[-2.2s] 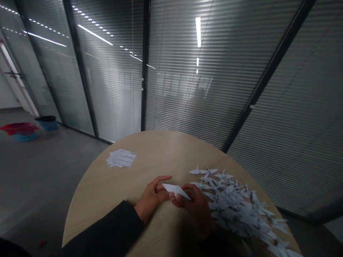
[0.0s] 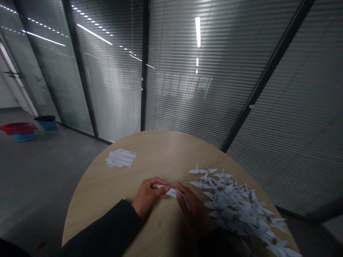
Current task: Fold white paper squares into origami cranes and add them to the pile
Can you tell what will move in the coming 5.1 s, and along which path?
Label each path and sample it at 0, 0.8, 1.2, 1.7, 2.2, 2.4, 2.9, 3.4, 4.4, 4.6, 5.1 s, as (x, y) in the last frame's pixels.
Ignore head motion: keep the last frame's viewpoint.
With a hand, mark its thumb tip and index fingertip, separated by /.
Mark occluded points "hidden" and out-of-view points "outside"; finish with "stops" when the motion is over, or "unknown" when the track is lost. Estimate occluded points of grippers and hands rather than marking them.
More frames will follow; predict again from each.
white folded origami paper: (172, 192) (173, 194) (171, 194) (170, 195) (171, 195) (171, 197) (171, 201) (175, 191) stops
left hand: (172, 188)/(168, 187) (173, 190)/(172, 189) (175, 196)/(171, 184) (173, 193)/(169, 188) (173, 189)/(166, 179) (174, 191)/(167, 182) (175, 194)/(166, 187) (177, 200)/(168, 173) (175, 197)/(173, 192) stops
right hand: (178, 194)/(173, 185) (179, 192)/(175, 194) (178, 195)/(175, 197) (176, 196)/(174, 199) (176, 195)/(175, 197) (175, 195)/(175, 200) (176, 198)/(174, 204) (179, 190)/(178, 194) stops

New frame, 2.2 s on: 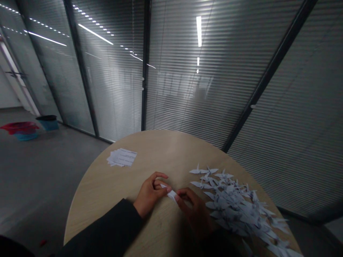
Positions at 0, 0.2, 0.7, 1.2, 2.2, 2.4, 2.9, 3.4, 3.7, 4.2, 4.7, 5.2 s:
left hand: (173, 189)/(167, 179) (174, 191)/(168, 181) (176, 193)/(167, 187) (178, 199)/(169, 173) (175, 197)/(173, 191) (176, 197)/(173, 192) (174, 196)/(172, 193) (173, 197)/(173, 195) (174, 196)/(173, 196) (174, 194)/(174, 188) (173, 194)/(174, 187) (171, 196)/(173, 187)

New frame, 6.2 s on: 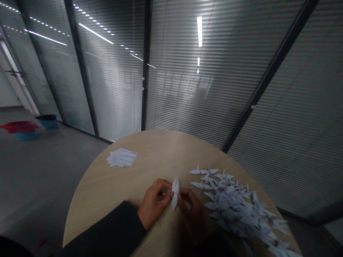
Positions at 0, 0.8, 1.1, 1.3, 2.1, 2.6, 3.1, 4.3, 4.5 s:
left hand: (172, 193)/(173, 191) (173, 196)/(177, 194) (175, 194)/(175, 190) (172, 185)/(173, 188) (173, 193)/(175, 194) (176, 194)/(172, 191) (177, 197)/(176, 191) (177, 200)/(175, 204) (177, 200)/(175, 204)

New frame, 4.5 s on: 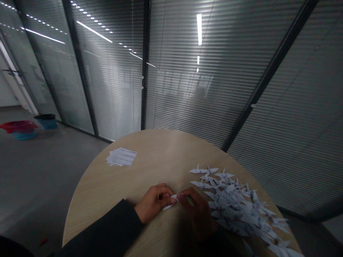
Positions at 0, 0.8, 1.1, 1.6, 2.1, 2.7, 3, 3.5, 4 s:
white folded origami paper: (173, 199) (173, 199) (173, 201) (175, 195) (175, 197) (170, 196) (170, 197) (166, 204) (173, 196)
left hand: (177, 200)/(175, 203) (178, 198)/(173, 202) (180, 201)/(173, 206) (180, 201)/(174, 204) (180, 204)/(173, 204) (176, 192)/(170, 191) (175, 189)/(172, 192) (168, 181)/(164, 198) (178, 194)/(177, 197)
right hand: (180, 194)/(180, 200) (183, 188)/(180, 197) (178, 194)/(179, 202) (178, 193)/(179, 197) (179, 192)/(179, 197) (171, 199)/(171, 204) (170, 199)/(170, 206) (166, 207)/(167, 214) (172, 198)/(171, 206)

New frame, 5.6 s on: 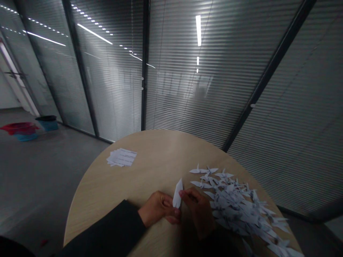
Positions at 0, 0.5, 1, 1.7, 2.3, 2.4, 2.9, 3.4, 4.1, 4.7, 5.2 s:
left hand: (185, 214)/(179, 216) (181, 202)/(178, 203) (178, 196)/(176, 200) (180, 200)/(177, 202) (180, 198)/(178, 203) (180, 198)/(179, 204) (178, 196)/(180, 204) (177, 197)/(178, 204) (175, 198)/(177, 194) (179, 200)/(173, 186) (181, 205)/(175, 188)
right hand: (180, 191)/(181, 200) (180, 190)/(179, 196) (179, 192)/(179, 181) (179, 193)/(180, 189) (182, 194)/(178, 196) (183, 195)/(176, 196) (182, 194)/(180, 194) (183, 201)/(175, 198) (180, 205)/(170, 195) (177, 194)/(175, 194) (176, 196)/(175, 204)

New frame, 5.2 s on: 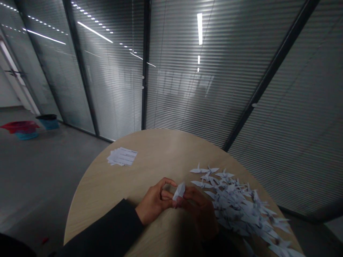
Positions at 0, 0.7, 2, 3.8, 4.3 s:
white folded origami paper: (179, 193) (181, 198) (168, 207) (172, 193) (173, 193)
left hand: (182, 205)/(176, 188) (182, 208)/(179, 185) (173, 191)/(172, 197) (179, 199)/(173, 195) (178, 195)/(175, 189)
right hand: (177, 196)/(176, 204) (178, 196)/(178, 207) (174, 205)/(169, 206) unknown

